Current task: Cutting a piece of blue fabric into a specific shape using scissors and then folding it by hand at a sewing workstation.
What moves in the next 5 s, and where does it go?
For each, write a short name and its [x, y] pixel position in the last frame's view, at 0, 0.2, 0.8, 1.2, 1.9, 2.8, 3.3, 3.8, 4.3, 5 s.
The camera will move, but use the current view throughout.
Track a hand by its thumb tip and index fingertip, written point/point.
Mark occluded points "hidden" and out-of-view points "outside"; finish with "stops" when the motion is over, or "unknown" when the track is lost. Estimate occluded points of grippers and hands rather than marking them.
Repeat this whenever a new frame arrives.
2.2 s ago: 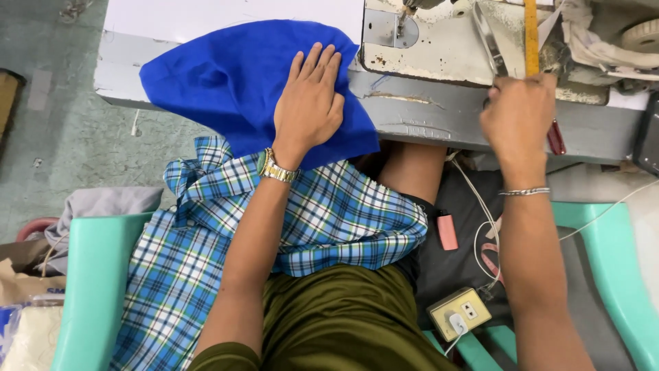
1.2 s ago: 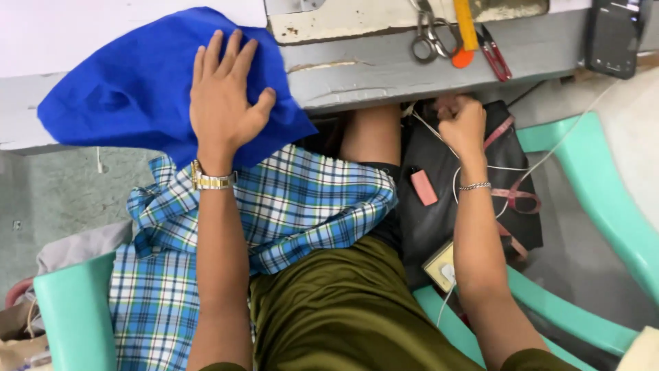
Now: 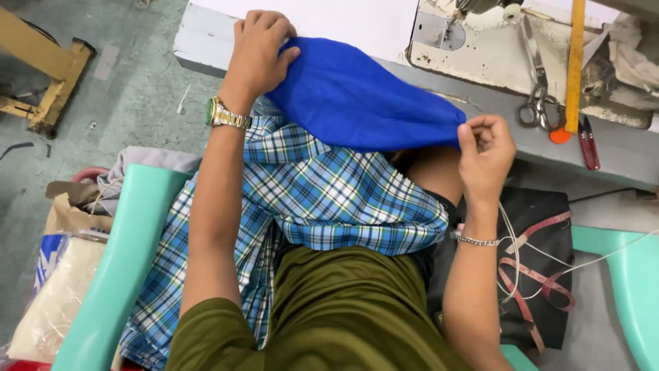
blue fabric piece: [358, 99] [371, 129] [398, 149] [418, 186] [425, 183] [441, 198] [472, 208] [491, 214] [469, 218] [484, 203]
left hand: [297, 49]/[292, 36] [293, 66]/[292, 68] [335, 99]/[323, 100] [379, 143]/[380, 141] [420, 204]/[422, 164] [414, 177]/[427, 161] [416, 170]/[418, 150] [431, 179]/[431, 171] [433, 184]/[432, 180] [432, 175]/[435, 174]
right hand: [464, 122]/[470, 127] [463, 160]/[476, 148] [486, 185]/[495, 176] [479, 171]/[487, 162] [429, 186]/[427, 169] [436, 204]/[457, 191] [585, 219]/[585, 212] [593, 182]/[619, 158] [564, 190]/[584, 185] [588, 163]/[598, 167]

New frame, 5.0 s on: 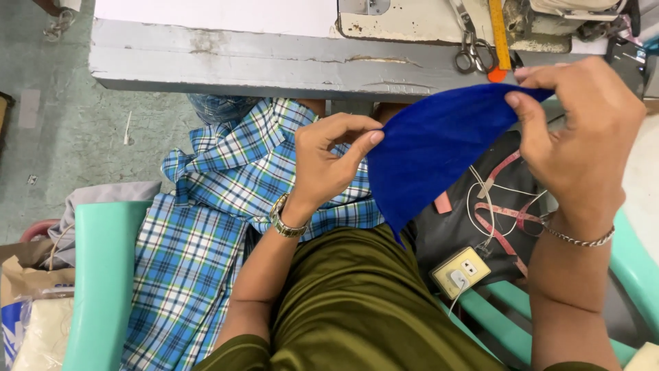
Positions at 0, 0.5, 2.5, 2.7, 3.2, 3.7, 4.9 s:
blue fabric piece: [435, 146] [432, 152] [293, 45] [308, 56] [313, 56] [313, 48] [314, 46]
right hand: [516, 85]/[526, 86] [505, 92]/[516, 90] [354, 76]/[356, 90] [368, 96]/[373, 107] [368, 22]/[374, 12] [369, 21]/[378, 23] [371, 18]/[377, 25]

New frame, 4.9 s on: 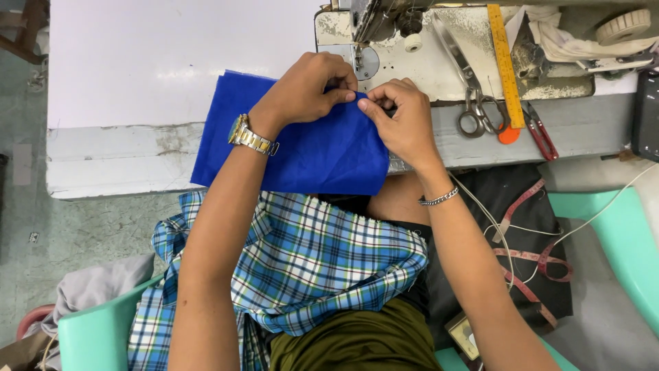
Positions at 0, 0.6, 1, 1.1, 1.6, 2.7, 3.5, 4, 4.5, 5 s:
blue fabric piece: [297, 137] [297, 138] [296, 136] [297, 137] [296, 137] [291, 130] [279, 87] [281, 78] [279, 68] [276, 63]
left hand: [354, 95]/[347, 99] [350, 96]/[349, 93] [354, 94]/[357, 95] [354, 94]/[357, 95] [352, 96]/[356, 94] [351, 111]/[357, 82] [339, 79]/[350, 49] [352, 93]/[352, 45] [345, 87]/[350, 42] [342, 86]/[350, 42]
right hand: [358, 100]/[366, 108] [360, 100]/[371, 107] [359, 103]/[374, 103] [361, 107]/[372, 102] [371, 106]/[365, 102] [379, 116]/[364, 91] [370, 113]/[361, 86] [354, 157]/[348, 132] [337, 161]/[337, 129] [330, 162]/[332, 127]

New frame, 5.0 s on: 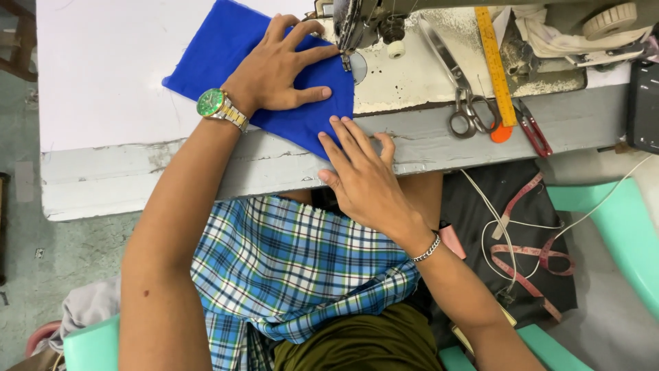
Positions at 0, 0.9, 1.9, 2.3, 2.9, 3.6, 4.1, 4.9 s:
left hand: [330, 93]/[336, 48] [338, 129]/[336, 71] [338, 132]/[336, 71] [337, 126]/[335, 66] [339, 128]/[339, 73] [345, 110]/[334, 58] [348, 116]/[340, 66] [352, 103]/[337, 55]
right hand: [321, 171]/[321, 136] [319, 208]/[320, 171] [316, 210]/[318, 172] [318, 206]/[321, 168] [317, 204]/[320, 164] [327, 187]/[331, 150] [329, 180]/[335, 146] [337, 168]/[342, 134]

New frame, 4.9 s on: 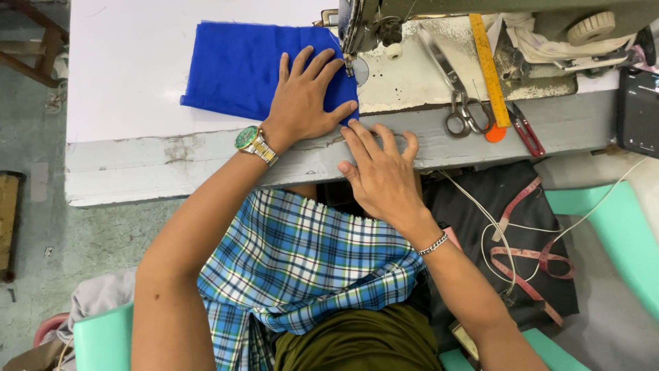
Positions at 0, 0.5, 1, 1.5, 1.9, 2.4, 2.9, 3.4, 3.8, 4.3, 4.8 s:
blue fabric piece: [268, 72] [268, 70] [266, 67] [265, 66] [264, 63] [263, 56] [261, 51] [259, 50] [259, 50] [256, 47] [251, 42]
left hand: [355, 103]/[342, 59] [353, 111]/[342, 60] [352, 112]/[343, 59] [352, 98]/[340, 51] [348, 99]/[343, 53] [347, 92]/[341, 46] [345, 84]/[338, 38] [346, 85]/[340, 39] [346, 83]/[339, 38] [345, 77]/[335, 32] [342, 67]/[331, 23]
right hand: [341, 161]/[346, 130] [339, 161]/[345, 129] [338, 161]/[345, 129] [339, 149]/[347, 128] [339, 148]/[347, 127] [341, 139]/[348, 124] [339, 131]/[353, 112] [337, 135]/[352, 111] [337, 132]/[352, 98] [339, 133]/[355, 111] [340, 134]/[356, 100]

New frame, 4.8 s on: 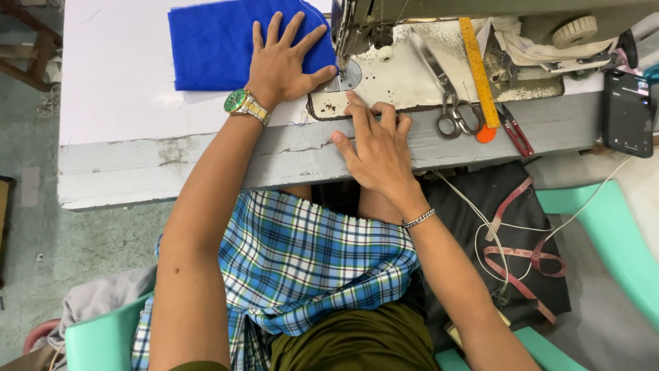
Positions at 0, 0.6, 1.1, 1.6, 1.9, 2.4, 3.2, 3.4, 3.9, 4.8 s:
blue fabric piece: [245, 44] [242, 45] [211, 41] [151, 56] [130, 64] [138, 68] [137, 68] [134, 69] [145, 95] [159, 118]
large metal scissors: [447, 87] [445, 88] [444, 87] [436, 96] [354, 150] [264, 71] [252, 65] [249, 68] [296, 151] [296, 175]
left hand: [336, 69]/[324, 26] [333, 61]/[320, 19] [311, 26]/outside [248, 5]/outside [224, 13]/outside [223, 17]/outside [221, 16]/outside [219, 20]/outside [238, 99]/[215, 52] [254, 123]/[232, 81]
right hand: [333, 134]/[349, 101] [448, 123]/[454, 108] [460, 113]/[467, 101] [450, 131]/[454, 93] [388, 179]/[372, 152] [277, 61]/[276, 81] [256, 50]/[261, 65] [260, 55]/[259, 72] [322, 146]/[312, 160] [311, 186]/[312, 175]

